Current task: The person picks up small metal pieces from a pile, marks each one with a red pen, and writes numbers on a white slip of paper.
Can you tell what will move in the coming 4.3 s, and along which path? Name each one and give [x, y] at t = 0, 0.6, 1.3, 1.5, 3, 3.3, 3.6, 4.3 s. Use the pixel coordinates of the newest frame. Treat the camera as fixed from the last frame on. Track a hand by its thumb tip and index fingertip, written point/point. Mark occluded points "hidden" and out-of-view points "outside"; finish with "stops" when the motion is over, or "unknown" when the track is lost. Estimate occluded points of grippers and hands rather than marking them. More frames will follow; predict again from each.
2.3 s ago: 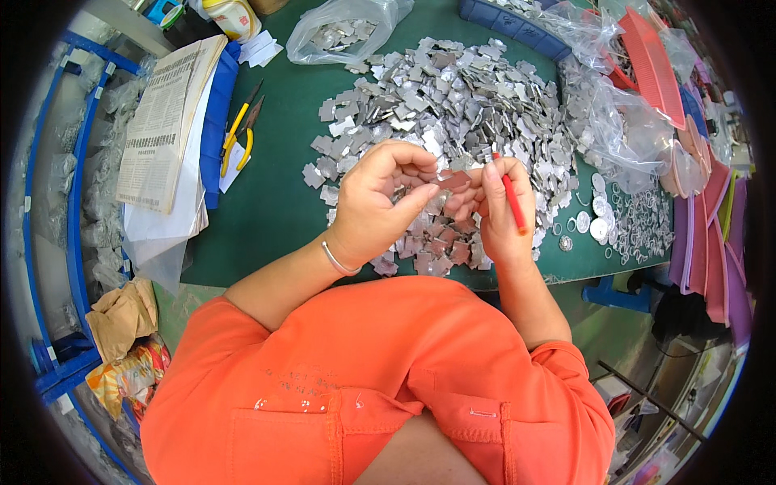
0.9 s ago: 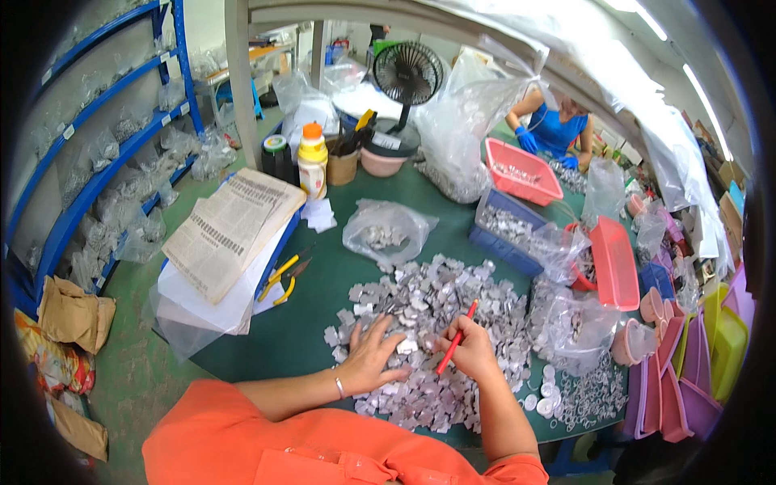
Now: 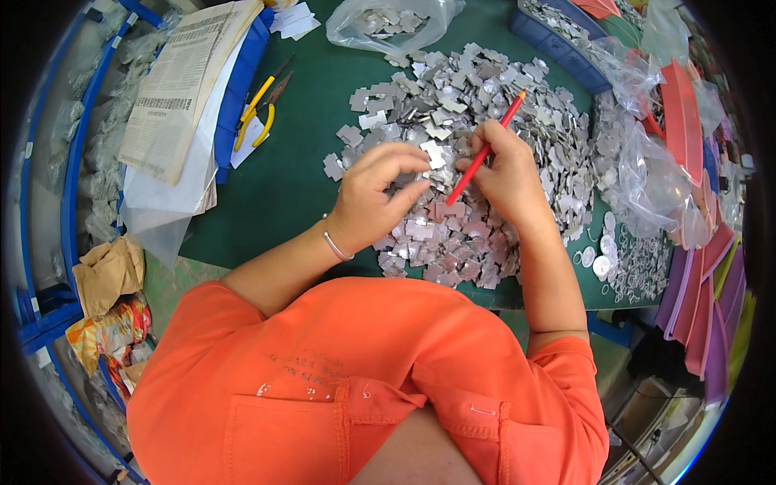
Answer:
red marking pencil: [485, 149] [508, 224] [515, 223] [515, 224] [554, 226] [670, 207] [496, 158] [516, 202]
small flat metal piece: hidden [472, 177] [474, 188] [472, 189] [526, 184] hidden hidden hidden
left hand: [423, 188]/[426, 169] [453, 183]/[456, 169] [451, 181]/[457, 174] [448, 182]/[456, 176] [433, 199]/[441, 199] [413, 172]/[421, 169] [413, 166]/[420, 161] [448, 181]/[453, 173]
right hand: [468, 161]/[484, 151] [475, 201]/[499, 217] [489, 202]/[512, 209] [487, 204]/[510, 211] [537, 193]/[557, 212] [658, 178]/[662, 188] [481, 162]/[489, 155] [479, 184]/[504, 199]

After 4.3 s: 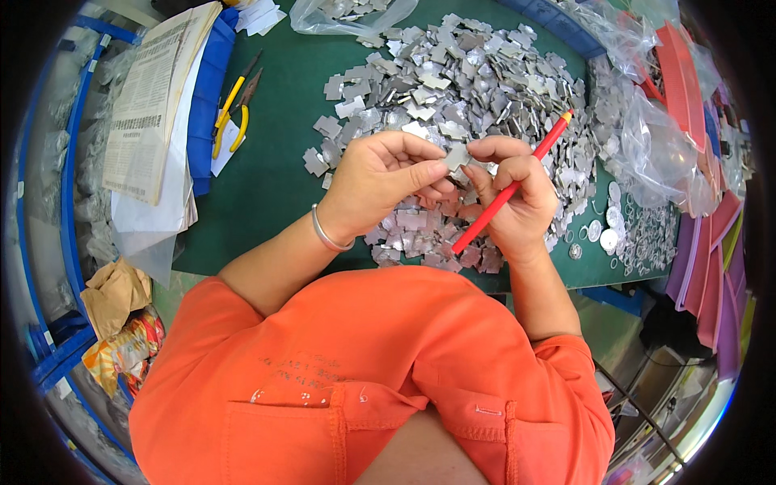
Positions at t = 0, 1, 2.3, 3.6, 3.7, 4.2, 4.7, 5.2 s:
red marking pencil: [513, 183] [509, 196] [486, 116] [523, 194] [521, 195] [521, 210] [516, 205] [559, 211]
small flat metal piece: hidden hidden hidden [465, 166] [465, 168] [463, 178] [462, 174] [511, 157]
left hand: [436, 165]/[441, 156] [440, 184]/[442, 168] [410, 176]/[417, 157] [433, 159]/[445, 159] [435, 161]/[446, 161] [433, 171]/[439, 156] [437, 177]/[438, 155] [416, 173]/[425, 174]
right hand: [470, 165]/[500, 181] [472, 179]/[501, 188] [471, 119]/[482, 113] [486, 170]/[513, 181] [485, 172]/[513, 184] [480, 184]/[509, 202] [492, 175]/[507, 181] [550, 169]/[563, 191]

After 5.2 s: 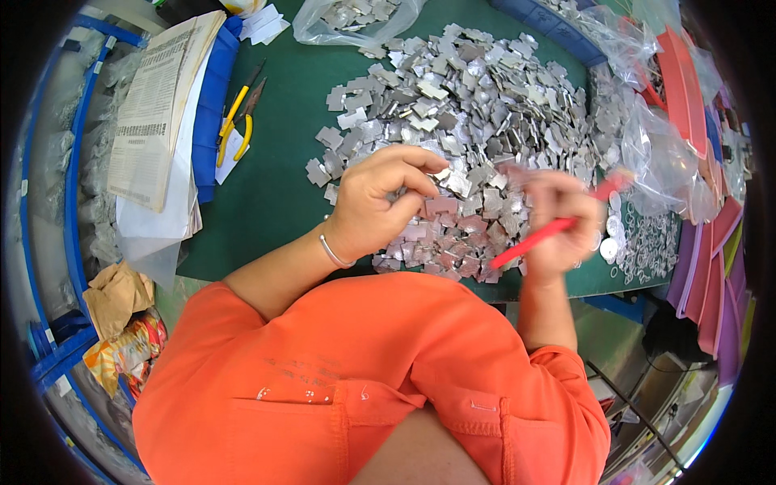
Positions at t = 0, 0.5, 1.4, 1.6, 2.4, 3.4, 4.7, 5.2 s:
red marking pencil: [558, 223] [611, 161] [594, 28] [516, 103] [544, 189] [498, 253] [535, 268] [536, 245]
small flat metal piece: hidden hidden hidden hidden hidden hidden [492, 231] [485, 214]
left hand: [418, 184]/[426, 185] [430, 120]/[416, 101] [431, 126]/[426, 113] [438, 112]/[432, 106] [402, 275]/[374, 185] [440, 255]/[446, 229] [471, 229]/[472, 215] [466, 209]/[471, 195]
right hand: [550, 182]/[563, 204] [602, 131]/[610, 146] [567, 11]/[578, 19] [489, 95]/[507, 95] [516, 183]/[535, 183] [478, 250]/[491, 259] [497, 246]/[518, 264] [523, 217]/[530, 225]

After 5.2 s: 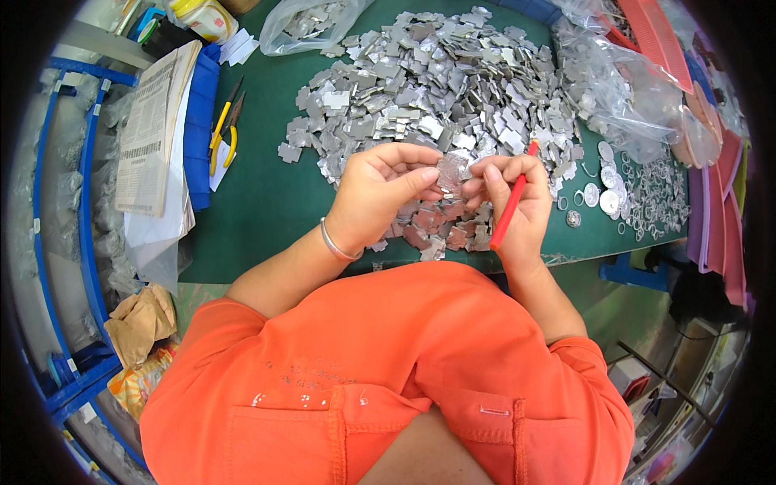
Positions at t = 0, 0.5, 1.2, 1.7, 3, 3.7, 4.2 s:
red marking pencil: [514, 196] [654, 134] [505, 180] [505, 190] [495, 145] [516, 198] [517, 185]
small flat metal piece: [452, 173] [649, 86] hidden hidden hidden hidden hidden
left hand: [431, 171]/[435, 158] [413, 173]/[420, 169] [429, 164]/[433, 151] [431, 170]/[429, 150] [406, 166]/[410, 158] [435, 186]/[437, 171] [431, 180]/[431, 160]
right hand: [493, 169]/[503, 176] [633, 100]/[640, 113] [465, 172]/[495, 180] [466, 177]/[494, 181] [466, 148]/[488, 143] [466, 184]/[499, 198] [491, 158]/[509, 161]

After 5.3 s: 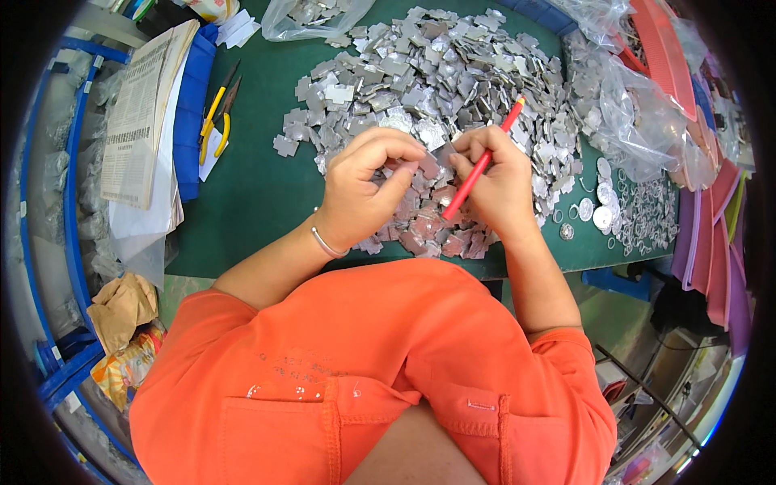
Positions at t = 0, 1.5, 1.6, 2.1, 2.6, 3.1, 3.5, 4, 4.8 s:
red marking pencil: [484, 159] [502, 178] [502, 177] [510, 195] [568, 144] [498, 190] [510, 186] [509, 194] [496, 197]
small flat metal piece: [446, 155] [445, 148] [445, 148] [447, 172] hidden hidden hidden hidden hidden
left hand: [410, 164]/[417, 155] [434, 166]/[434, 147] [433, 166]/[434, 145] [433, 173]/[431, 153] [423, 150]/[424, 125] [430, 153]/[432, 145] [431, 162]/[431, 145] [434, 169]/[432, 144] [430, 158]/[432, 136]
right hand: [456, 158]/[476, 158] [452, 167]/[486, 174] [452, 168]/[487, 173] [454, 180]/[491, 196] [543, 122]/[557, 125] [453, 179]/[470, 182] [463, 171]/[498, 185] [468, 173]/[499, 186] [454, 176]/[487, 184]

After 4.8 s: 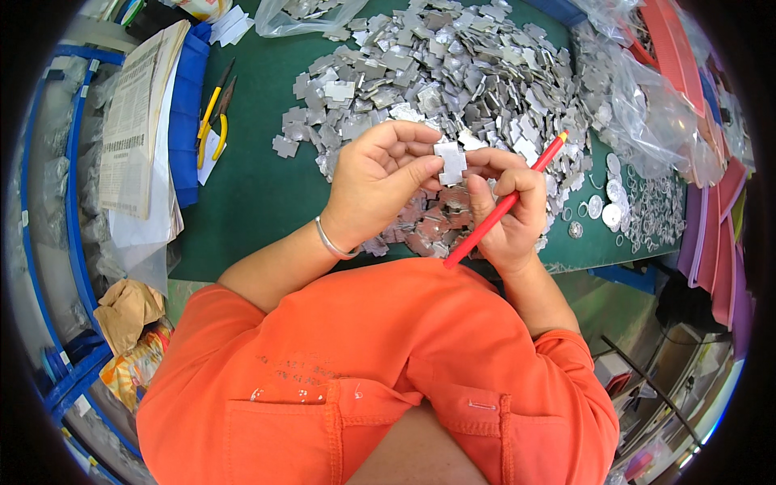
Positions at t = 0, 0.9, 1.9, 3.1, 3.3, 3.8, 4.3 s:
red marking pencil: [506, 200] [517, 156] [510, 178] [528, 216] [526, 214] [535, 206] [533, 211]
small flat metal piece: hidden hidden [450, 150] [436, 162] [436, 167] hidden hidden
left hand: [436, 160]/[438, 136] [418, 135]/[413, 110] [430, 159]/[436, 142] [427, 160]/[418, 129] [431, 162]/[425, 130] [305, 2]/outside [393, 110]/[385, 90]
right hand: [462, 178]/[497, 186] [481, 142]/[504, 147] [474, 157]/[499, 168] [480, 171]/[492, 183] [472, 168]/[487, 180] [517, 160]/[508, 150] [513, 166]/[505, 161]

